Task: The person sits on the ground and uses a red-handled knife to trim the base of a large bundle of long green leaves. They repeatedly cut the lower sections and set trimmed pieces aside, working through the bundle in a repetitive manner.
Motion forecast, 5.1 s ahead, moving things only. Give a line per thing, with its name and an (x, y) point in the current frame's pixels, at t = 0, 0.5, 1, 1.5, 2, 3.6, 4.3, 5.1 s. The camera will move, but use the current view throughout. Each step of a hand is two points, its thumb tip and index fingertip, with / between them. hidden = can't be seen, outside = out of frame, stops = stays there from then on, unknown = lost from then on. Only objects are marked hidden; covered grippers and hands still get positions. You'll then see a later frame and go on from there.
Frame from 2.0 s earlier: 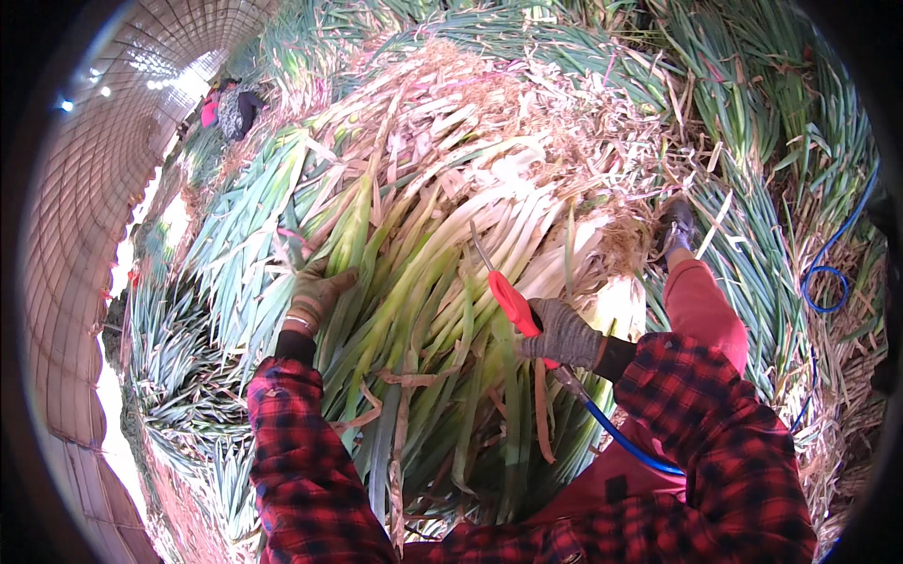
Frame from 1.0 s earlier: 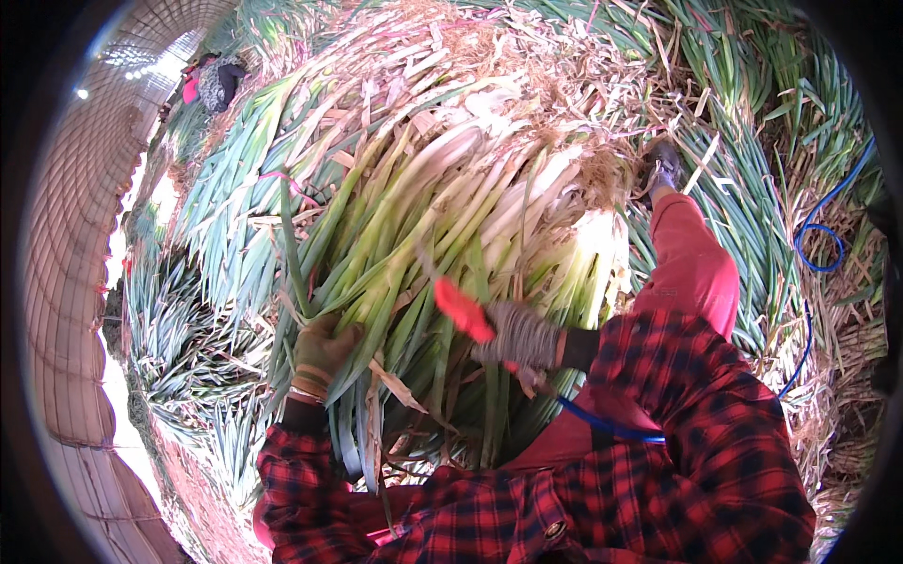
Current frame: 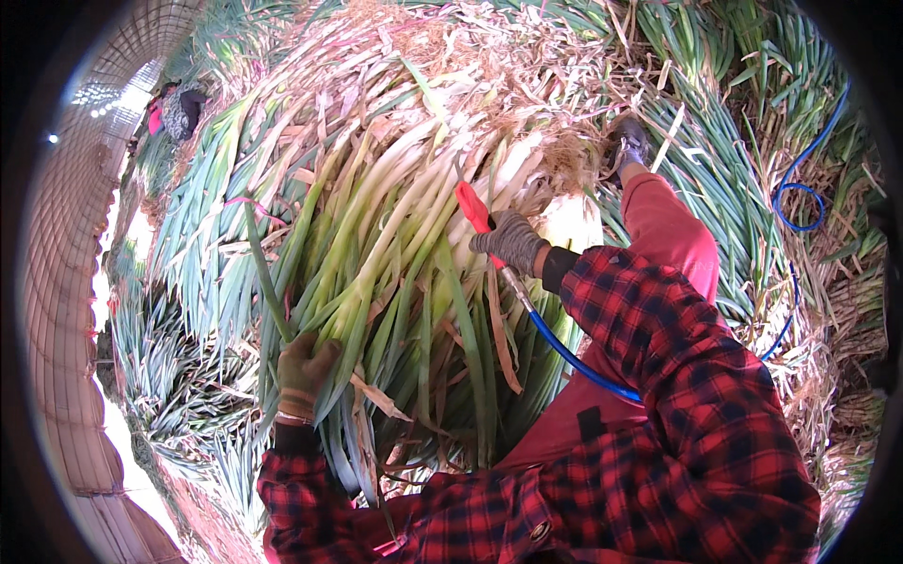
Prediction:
red-handled air blow gun with blue hose: (476, 211) (475, 183) (466, 217) (444, 235) (453, 242) (454, 176) (468, 160) (447, 201)
long green onion: (381, 250) (381, 248) (374, 258) (363, 242) (363, 242) hidden hidden hidden
long green onion: hidden hidden hidden (303, 200) (289, 198) (377, 224) (378, 219) (354, 219)
left hand: (332, 345)/(323, 340) (327, 350)/(324, 345) (333, 347)/(325, 342) (305, 224)/(290, 206) (272, 243)/(259, 227) (346, 284)/(332, 266) (351, 281)/(336, 265) (334, 276)/(326, 254)
right hand: (469, 245)/(485, 242) (471, 212)/(484, 213) (468, 252)/(482, 251) (462, 277)/(472, 259) (464, 286)/(474, 263) (454, 206)/(473, 203) (462, 190)/(481, 191) (450, 243)/(462, 231)

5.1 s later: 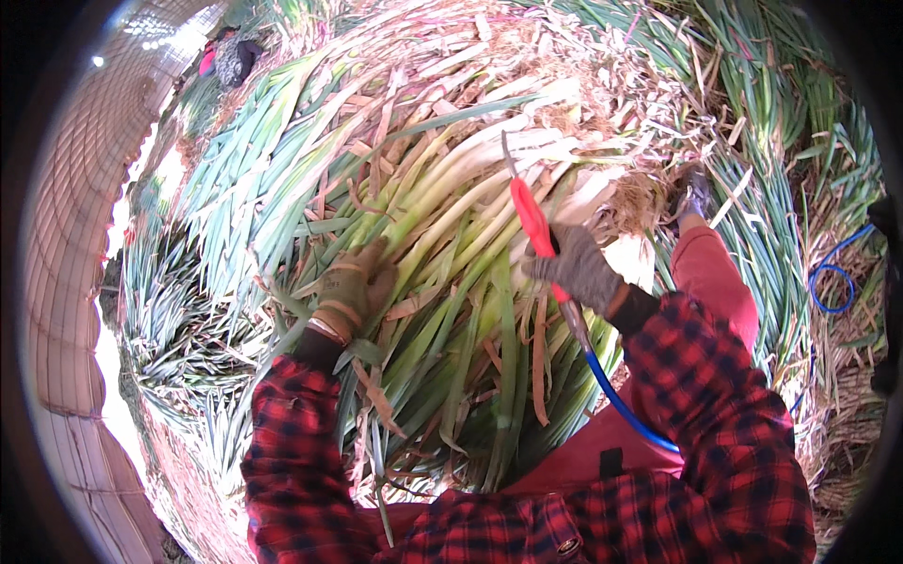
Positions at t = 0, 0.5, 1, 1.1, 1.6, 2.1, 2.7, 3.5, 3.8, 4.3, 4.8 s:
red-handled air blow gun with blue hose: (532, 219) (506, 276) (509, 274) (520, 265) (484, 365) (517, 289) (547, 200) (562, 183) (527, 269) (542, 265) (547, 265)
long green onion: (420, 209) (437, 191) (437, 191) (437, 191) hidden hidden hidden hidden hidden hidden hidden
long green onion: hidden (345, 133) (311, 145) (312, 153) (446, 234) (444, 234) (457, 223) (447, 232) (466, 227) stops
long green onion: hidden hidden hidden hidden hidden hidden hidden hidden hidden (353, 121) (331, 147)
left hand: (390, 267)/(386, 241) (353, 152)/(330, 131) (303, 179)/(293, 160) (302, 186)/(295, 166) (409, 292)/(404, 274) (410, 295)/(403, 270) (409, 294)/(407, 271) (408, 275)/(392, 261) (375, 207)/(366, 208) (351, 156)/(331, 135) (313, 193)/(315, 178)
right hand: (527, 264)/(539, 253) (514, 335)/(514, 300) (516, 328)/(523, 295) (523, 316)/(532, 292) (495, 387)/(508, 363) (510, 345)/(529, 328) (531, 233)/(547, 236) (542, 217)/(556, 222) (537, 314)/(549, 295) (549, 322)/(550, 294) (544, 317)/(553, 294)

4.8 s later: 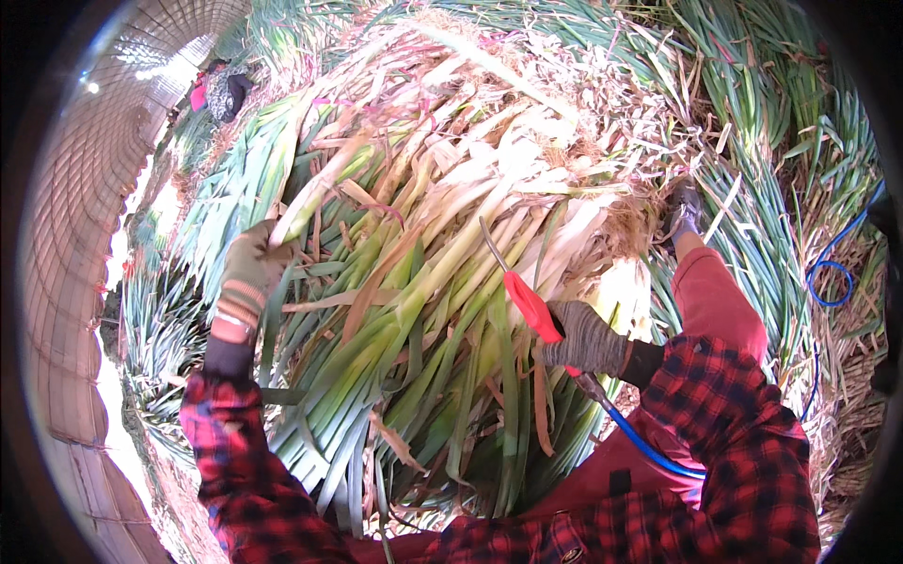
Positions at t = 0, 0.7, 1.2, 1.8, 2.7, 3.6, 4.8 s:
red-handled air blow gun with blue hose: (532, 306) (490, 313) (459, 382) (498, 201) (558, 204) (644, 323) (644, 323)
long green onion: (310, 197) (401, 273) (399, 275) (400, 268) (396, 270) hidden hidden
bunch of green onions: hidden hidden hidden hidden hidden (468, 269) (474, 307)
left hand: (296, 245)/(297, 229) (378, 332)/(369, 320) (375, 332)/(369, 314) (377, 335)/(370, 317) (376, 329)/(365, 313) (430, 305)/(372, 266) (525, 365)/(481, 316)
right hand: (534, 355)/(541, 331) (484, 371)/(499, 351) (475, 401)/(486, 378) (495, 233)/(510, 232) (549, 239)/(563, 218) (521, 282)/(544, 282) (529, 312)/(528, 312)

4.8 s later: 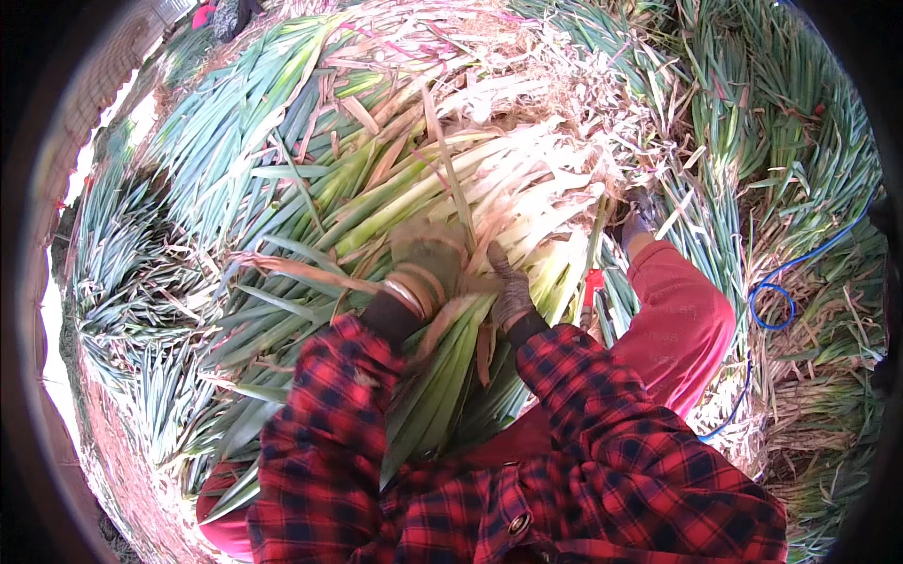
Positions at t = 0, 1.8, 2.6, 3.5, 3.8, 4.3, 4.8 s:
bunch of green onions: (437, 233) (476, 263) (462, 265) hidden hidden hidden hidden
bunch of green onions with dry husks: hidden hidden hidden hidden hidden (434, 279) (468, 260)
left hand: (479, 287)/(445, 237) (478, 269)/(448, 231) (460, 269)/(459, 212) unknown
right hand: (486, 249)/(482, 254) (505, 286)/(489, 297) (519, 290)/(499, 298) unknown

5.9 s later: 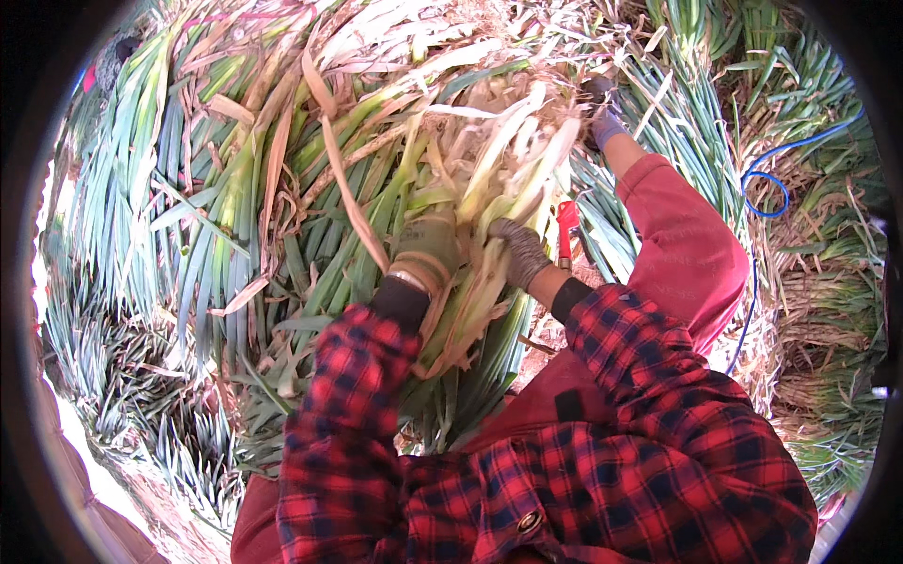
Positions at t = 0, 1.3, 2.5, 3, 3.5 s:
bunch of green onions with dry husks: (468, 233) (444, 239) (487, 236) (483, 229) (479, 215)
left hand: (466, 231)/(445, 223) (143, 133)/(122, 119) (497, 268)/(462, 213) (499, 215)/(446, 153) (487, 192)/(458, 162)
right hand: (490, 225)/(490, 224) (483, 220)/(485, 225) (524, 205)/(515, 206) (506, 216)/(516, 212) (501, 214)/(501, 211)

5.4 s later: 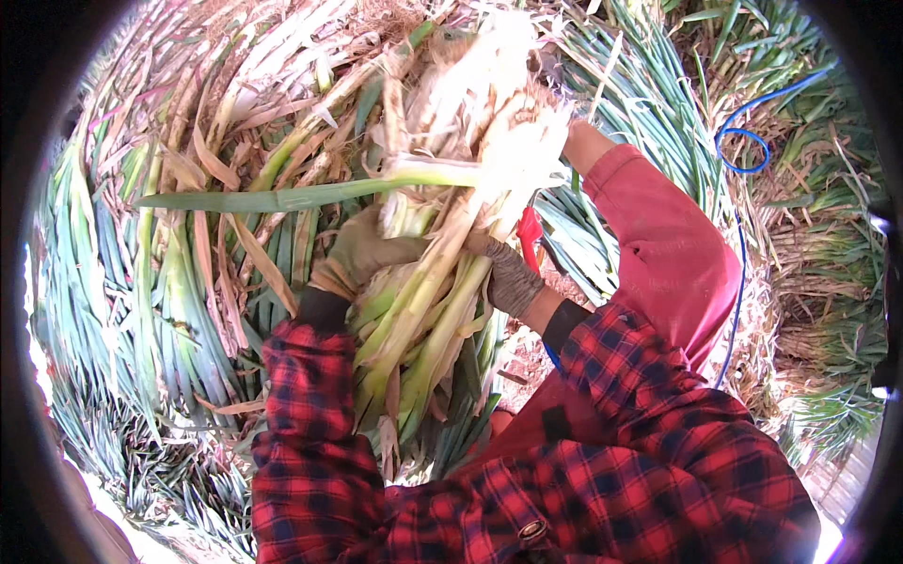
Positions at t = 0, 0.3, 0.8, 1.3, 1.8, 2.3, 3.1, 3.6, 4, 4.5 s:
bunch of green onions with dry husks: (437, 240) (364, 331) (138, 319) (254, 267) (274, 252) (248, 292) (283, 276) (267, 289) (167, 504) hidden
left hand: (418, 246)/(403, 206) (274, 346)/(232, 251) (104, 332)/(104, 287) (219, 237)/(145, 208) (231, 227)/(150, 199) (218, 344)/(168, 295) (269, 326)/(247, 271) (259, 374)/(228, 304) unknown
right hand: (467, 239)/(453, 227) (390, 402)/(349, 269) (93, 358)/(104, 278) (355, 151)/(364, 154) (371, 194)/(392, 181) (315, 256)/(327, 218) (337, 264)/(335, 220) (335, 292)/(325, 240) (250, 420)/(204, 332) unknown

